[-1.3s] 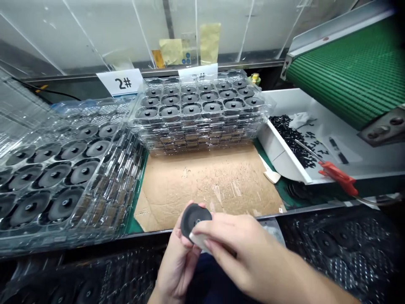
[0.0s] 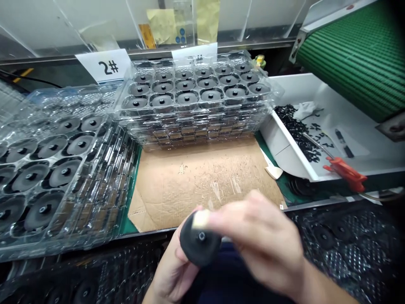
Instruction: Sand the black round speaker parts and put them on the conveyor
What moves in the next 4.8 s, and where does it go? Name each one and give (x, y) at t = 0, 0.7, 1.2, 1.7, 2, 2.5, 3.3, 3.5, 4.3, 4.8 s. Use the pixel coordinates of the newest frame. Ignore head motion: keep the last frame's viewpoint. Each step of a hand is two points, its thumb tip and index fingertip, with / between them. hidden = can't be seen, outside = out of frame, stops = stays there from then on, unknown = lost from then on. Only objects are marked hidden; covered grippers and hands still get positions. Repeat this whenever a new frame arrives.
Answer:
black round speaker part: (201, 237) (188, 227) (186, 229) (195, 233) (210, 267) (227, 251) (218, 243) (215, 241) (201, 216) (205, 227)
white wedge-shaped sanding sponge: (201, 220) (215, 206) (177, 222) (183, 238) (190, 251) (222, 192) (223, 193) (222, 193) (198, 236) (230, 234)
left hand: (188, 245)/(197, 211) (173, 240)/(183, 205) (188, 229)/(185, 203) (195, 235)/(200, 212) (211, 243)/(225, 245) (215, 250)/(230, 216) (197, 241)/(220, 219) (194, 240)/(217, 219) (205, 226)/(198, 204) (203, 235)/(195, 199)
right hand: (227, 217)/(207, 206) (220, 204)/(212, 200) (195, 239)/(176, 225) (203, 243)/(182, 246) (205, 246)/(187, 246) (224, 193)/(221, 187) (224, 192)/(221, 187) (224, 192)/(220, 187) (211, 236)/(193, 228) (234, 234)/(218, 231)

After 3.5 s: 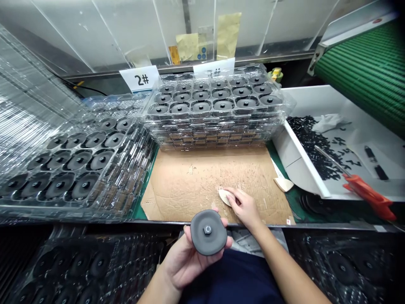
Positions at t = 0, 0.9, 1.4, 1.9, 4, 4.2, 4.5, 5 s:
black round speaker part: (208, 231) (200, 209) (202, 219) (217, 251) (202, 223) (198, 232) (195, 243) (199, 251)
white wedge-shaped sanding sponge: (225, 197) (193, 219) (220, 224) (203, 226) (226, 198) stops
left hand: (190, 226)/(213, 213) (202, 217)/(199, 199) (198, 223)/(198, 195) (216, 232)/(224, 236) (205, 240)/(172, 194) (207, 251)/(182, 197) (200, 266)/(199, 209) (204, 281)/(200, 204)
right hand: (227, 196)/(224, 191) (204, 222)/(190, 212) (224, 226)/(211, 220) (213, 232)/(200, 228) unknown

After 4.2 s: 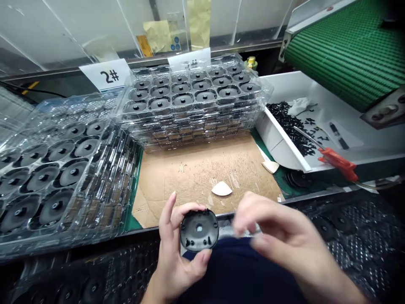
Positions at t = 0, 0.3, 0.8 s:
black round speaker part: (199, 230) (198, 241) (203, 248)
left hand: (211, 246)/(176, 197) (207, 264)/(196, 206) (213, 278)/(196, 201)
right hand: (250, 246)/(232, 239) (213, 252)/(200, 234) (219, 265)/(213, 251)

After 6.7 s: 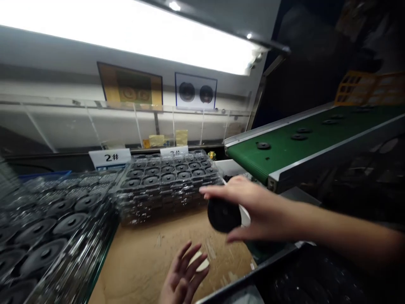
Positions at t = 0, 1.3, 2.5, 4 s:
white wedge-shaped sanding sponge: (201, 262) (201, 262) (178, 246) (190, 266)
black round speaker part: (224, 214) (176, 252) (182, 267) (206, 285)
left hand: (176, 283)/(188, 248) (169, 255)/(170, 247) (181, 260)/(178, 248) (204, 266)/(213, 269)
right hand: (228, 238)/(203, 191) (188, 271)/(188, 240) (184, 252)/(174, 246) (203, 256)/(191, 257)

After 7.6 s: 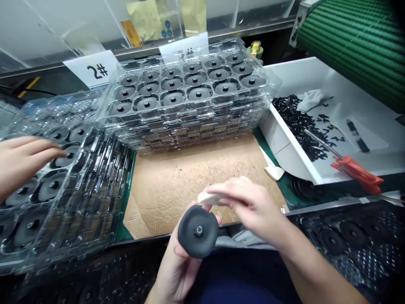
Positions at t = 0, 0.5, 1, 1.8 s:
white wedge-shaped sanding sponge: (209, 198) (249, 206) (230, 240) (236, 203)
black round speaker part: (198, 231) (220, 221) (213, 231) (199, 250)
left hand: (183, 243)/(196, 210) (212, 228)/(211, 201) unknown
right hand: (222, 204)/(203, 202) (251, 214)/(239, 195) (260, 255)/(234, 236) (239, 208)/(230, 197)

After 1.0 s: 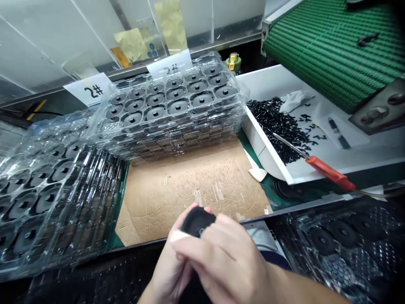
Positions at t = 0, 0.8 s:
white wedge-shaped sanding sponge: (180, 238) (213, 206)
black round speaker part: (182, 232) (166, 250)
right hand: (205, 250)/(184, 234) (215, 210)/(208, 200)

